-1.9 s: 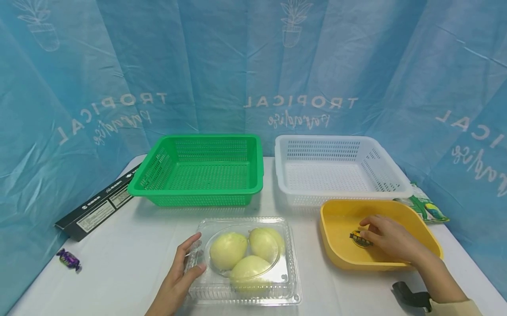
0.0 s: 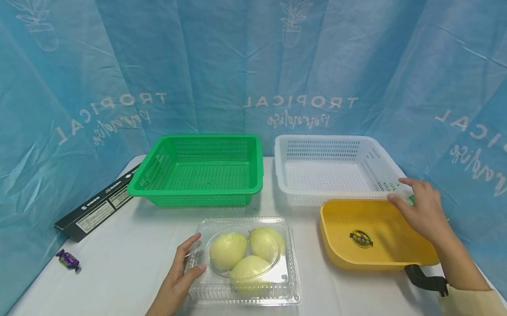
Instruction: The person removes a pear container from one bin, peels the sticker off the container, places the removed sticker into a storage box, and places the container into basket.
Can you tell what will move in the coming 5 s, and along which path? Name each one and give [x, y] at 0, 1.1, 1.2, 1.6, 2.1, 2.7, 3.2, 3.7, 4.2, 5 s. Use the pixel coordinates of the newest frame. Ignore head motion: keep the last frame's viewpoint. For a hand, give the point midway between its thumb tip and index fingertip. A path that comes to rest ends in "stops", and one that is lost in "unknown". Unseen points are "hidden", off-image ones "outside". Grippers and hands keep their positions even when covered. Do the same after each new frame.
clear plastic container of pears: [243, 261] [243, 261] [243, 261] [243, 261] [243, 261] [243, 260] [243, 261] [246, 260] [247, 258] [244, 245]
left hand: [199, 245] [198, 245] [199, 245] [199, 245] [199, 245] [198, 245] [198, 245] [201, 245] [204, 243] [200, 230]
right hand: [388, 187] [393, 177] [392, 177] [387, 176] [385, 175] stops

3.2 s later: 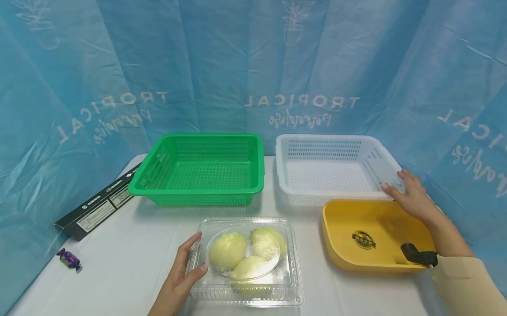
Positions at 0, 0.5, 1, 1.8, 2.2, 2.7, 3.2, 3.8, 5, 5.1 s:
clear plastic container of pears: [245, 261] [247, 260] [249, 258] [246, 245] [251, 228] [260, 209] [275, 199] [288, 184] [309, 158] [312, 157]
left hand: [200, 245] [203, 245] [205, 243] [201, 230] [202, 211] [212, 193] [225, 180] [241, 165] [269, 141] [272, 140]

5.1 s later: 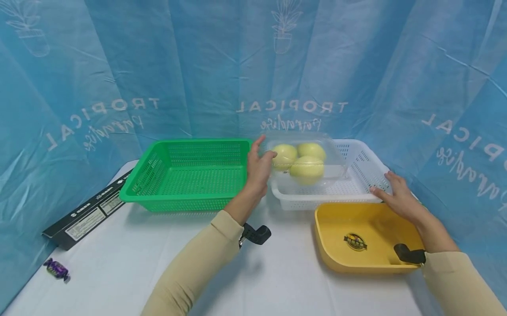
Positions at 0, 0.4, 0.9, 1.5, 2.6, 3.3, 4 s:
clear plastic container of pears: [303, 161] [310, 160] [314, 165] [317, 172] [320, 173] [324, 175] [325, 177]
left hand: [264, 144] [275, 142] [285, 145] [290, 152] [292, 154] [291, 161] [290, 166]

